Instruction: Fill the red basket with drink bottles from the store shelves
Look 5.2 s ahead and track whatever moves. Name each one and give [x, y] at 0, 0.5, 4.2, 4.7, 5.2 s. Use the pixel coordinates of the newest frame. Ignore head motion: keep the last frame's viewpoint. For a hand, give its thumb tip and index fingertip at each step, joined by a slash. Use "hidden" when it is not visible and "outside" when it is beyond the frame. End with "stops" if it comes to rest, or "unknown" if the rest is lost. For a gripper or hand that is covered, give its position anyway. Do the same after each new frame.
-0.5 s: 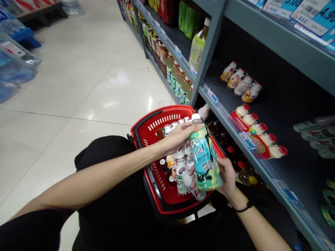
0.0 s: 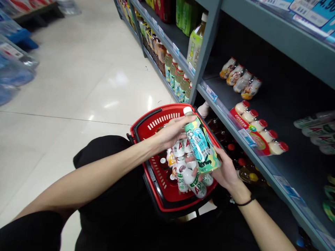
green tea bottle with white cap: [200, 144] [159, 119] [155, 144] stops
green tea bottle with white cap: hidden hidden outside [330, 176] [213, 150]
left hand: [199, 118]/[198, 122] [165, 109]/[158, 102] unknown
right hand: [210, 144]/[196, 150] [207, 146]/[203, 145] outside [328, 167]/[329, 166] [210, 143]/[209, 135]

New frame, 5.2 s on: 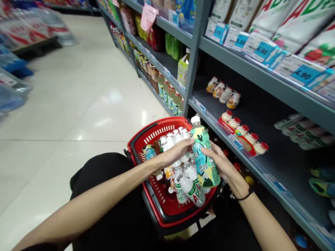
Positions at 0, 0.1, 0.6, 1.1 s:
green tea bottle with white cap: [204, 155] [201, 154] [194, 150] [190, 151]
left hand: [197, 138]/[204, 143] [197, 137]/[201, 146] [196, 146]/[194, 134] [192, 152]/[180, 138]
right hand: [200, 148]/[200, 142] [199, 146]/[195, 147] [194, 168]/[195, 156] [199, 160]/[197, 152]

